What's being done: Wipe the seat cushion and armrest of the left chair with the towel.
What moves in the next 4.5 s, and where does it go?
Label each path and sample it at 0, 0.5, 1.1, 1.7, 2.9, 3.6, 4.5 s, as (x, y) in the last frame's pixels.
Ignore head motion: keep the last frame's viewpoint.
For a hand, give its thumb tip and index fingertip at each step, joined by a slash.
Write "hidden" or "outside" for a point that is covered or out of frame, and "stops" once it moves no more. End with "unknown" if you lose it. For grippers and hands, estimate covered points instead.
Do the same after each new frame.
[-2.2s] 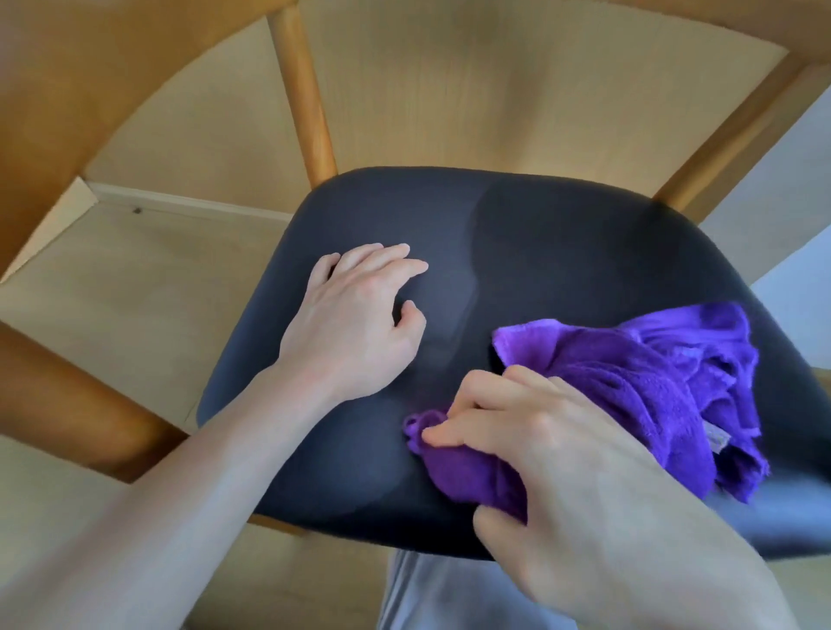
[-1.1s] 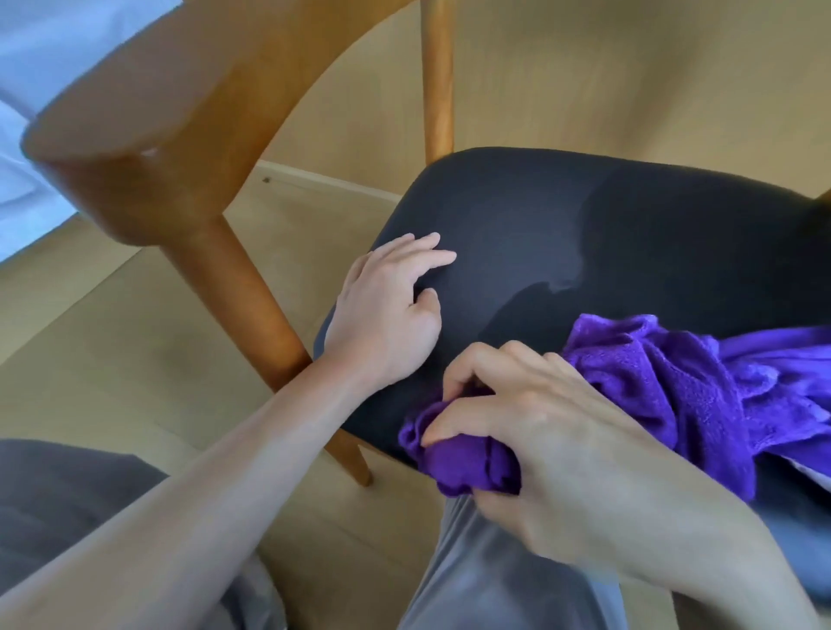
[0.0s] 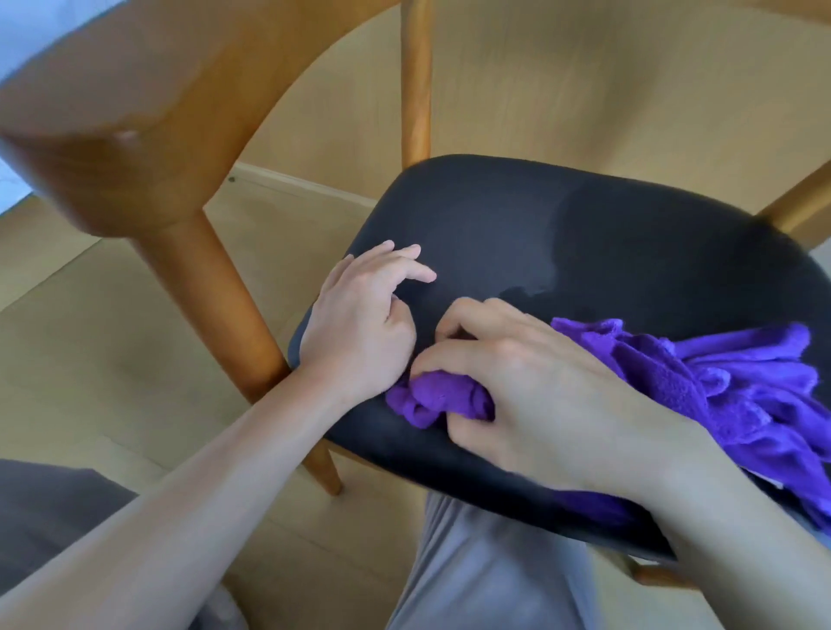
purple towel: (669, 379) (652, 350) (629, 296) (656, 313) (570, 274) (587, 283) (668, 275)
left hand: (377, 302)/(429, 274) (395, 299)/(431, 273) (465, 238)/(482, 208) (463, 239)/(487, 206) (465, 240)/(486, 204) (431, 244)/(451, 198) (406, 242)/(434, 201)
right hand: (457, 397)/(419, 375) (565, 245)/(556, 236) (597, 167)/(589, 174) (575, 211)/(541, 205) (509, 197)/(504, 195) (508, 196)/(493, 179) (523, 310)/(466, 273)

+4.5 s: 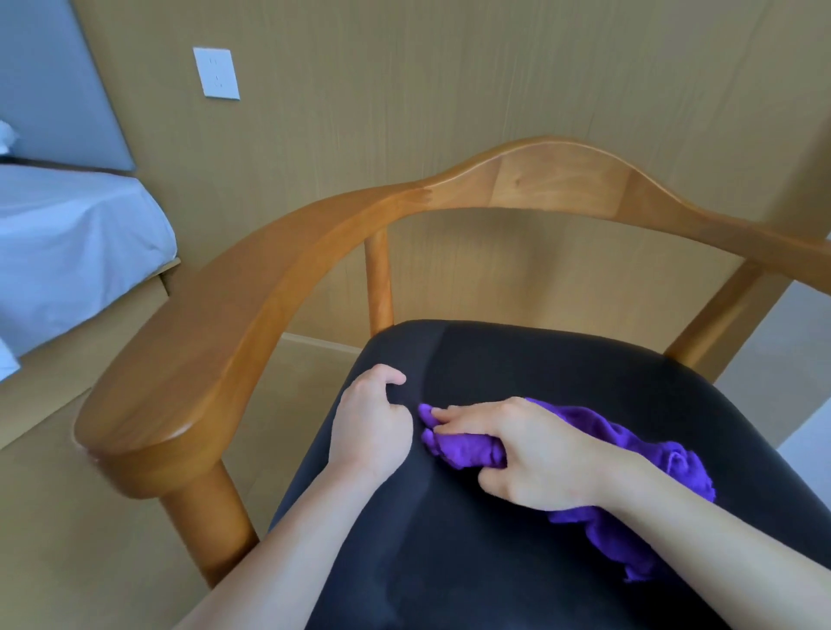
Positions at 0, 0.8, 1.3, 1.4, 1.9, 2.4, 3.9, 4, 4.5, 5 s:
purple towel: (597, 429) (535, 431) (498, 406) (512, 415) (510, 348) (509, 345) (493, 358) (493, 354) (499, 355) (526, 441)
left hand: (378, 409)/(400, 370) (375, 446)/(398, 398) (377, 441)/(398, 396) (375, 442)/(398, 397) (374, 440)/(398, 393) (372, 437)/(399, 390) (370, 451)/(397, 447) (371, 453)/(395, 450) (395, 481)/(409, 429) (377, 503)/(393, 467)
right hand: (487, 469)/(433, 436) (447, 384)/(429, 381) (428, 360)/(409, 353) (432, 378)/(405, 370) (416, 337)/(401, 340) (413, 312)/(417, 319) (376, 340)/(368, 342) (382, 356)/(359, 359) (394, 354)/(380, 345) (487, 423)/(451, 424)

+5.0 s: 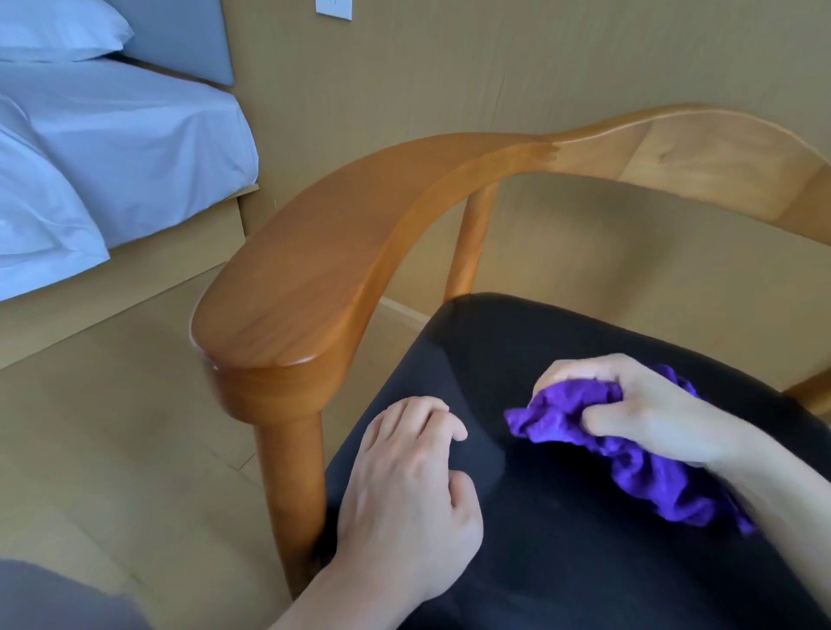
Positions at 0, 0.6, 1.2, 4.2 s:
purple towel: (630, 457) (644, 426) (618, 406) (544, 473)
left hand: (445, 479)/(467, 445) (431, 476)/(452, 459) (427, 494)/(445, 466) (431, 572)/(462, 482)
right hand: (582, 425)/(537, 415) (570, 520)/(511, 507) (487, 436)/(448, 425) (508, 428)/(469, 403)

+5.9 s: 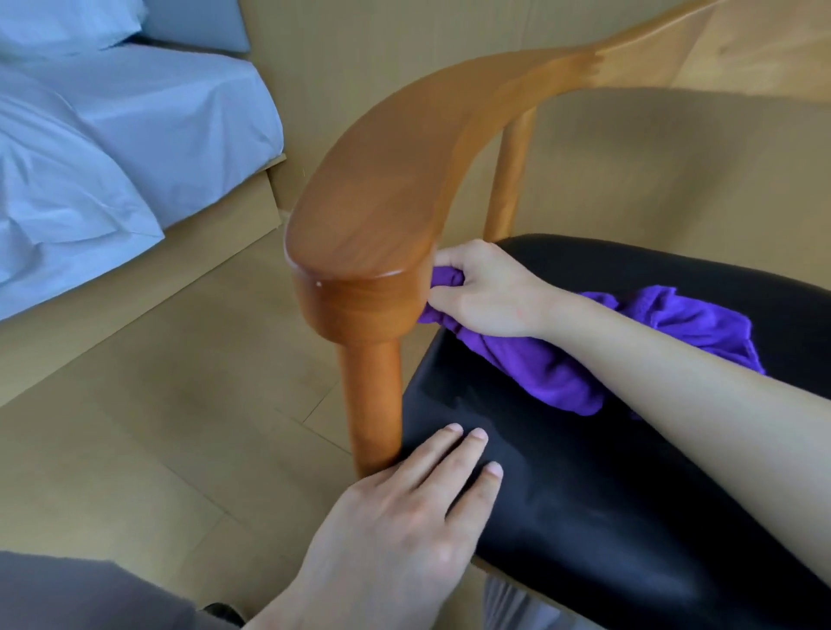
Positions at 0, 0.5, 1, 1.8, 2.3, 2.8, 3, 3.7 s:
purple towel: (565, 377) (627, 321) (609, 331) (609, 321) (599, 343) (605, 312) (601, 334) (594, 384)
left hand: (481, 515)/(500, 490) (454, 531)/(472, 475) (413, 577)/(434, 528) (421, 542)/(431, 526) (385, 625)/(436, 522) (395, 612)/(430, 520) (391, 619)/(417, 540) (377, 607)/(407, 519)
right hand: (435, 296)/(415, 311) (512, 407)/(480, 419) (453, 384)/(404, 376) (463, 404)/(424, 433) (410, 405)/(402, 418) (507, 413)/(460, 409) (476, 418)/(439, 364) (433, 459)/(399, 421)

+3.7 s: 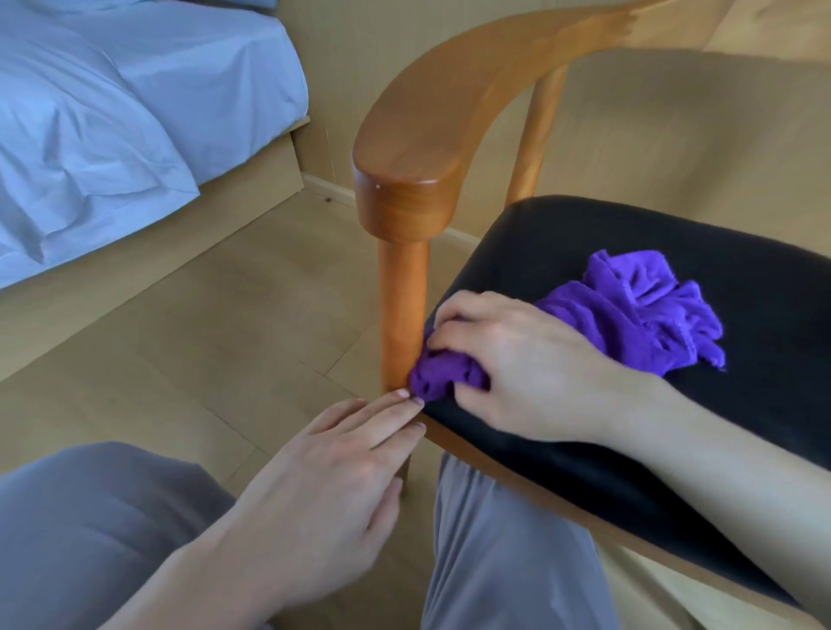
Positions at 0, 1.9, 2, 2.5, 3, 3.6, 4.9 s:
purple towel: (597, 322) (627, 328) (647, 348) (620, 406) (773, 457) outside (668, 188)
left hand: (404, 493)/(429, 433) (480, 455)/(510, 374) (490, 457)/(521, 379) (516, 425)/(549, 350) (582, 439)/(640, 358) (679, 479)/(708, 394) (598, 33)/(554, 34)
right hand: (454, 382)/(425, 352) (594, 462)/(559, 406) (621, 471)/(593, 425) (557, 432)/(575, 353) (764, 496)/(741, 424) outside (711, 153)/(680, 153)

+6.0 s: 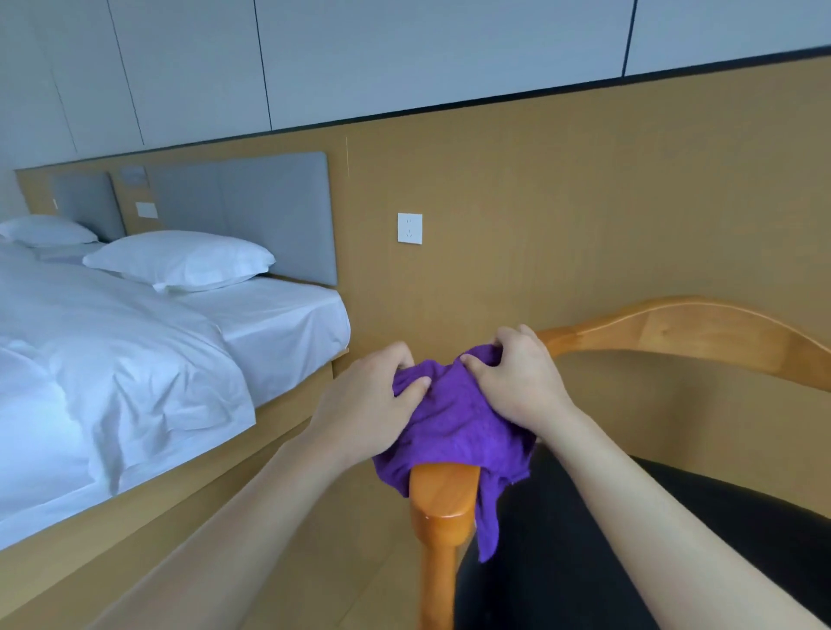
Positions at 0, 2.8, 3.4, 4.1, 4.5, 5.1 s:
purple towel: (454, 422) (493, 392) (481, 410) (499, 393) (508, 399) (552, 365)
left hand: (423, 373)/(404, 383) (483, 520)/(484, 463) (464, 491)/(465, 443) unknown
right hand: (462, 354)/(489, 365) (463, 346)/(468, 352) (457, 366)/(458, 371) (469, 347)/(479, 358) (476, 348)/(484, 355) (524, 316)/(534, 332)

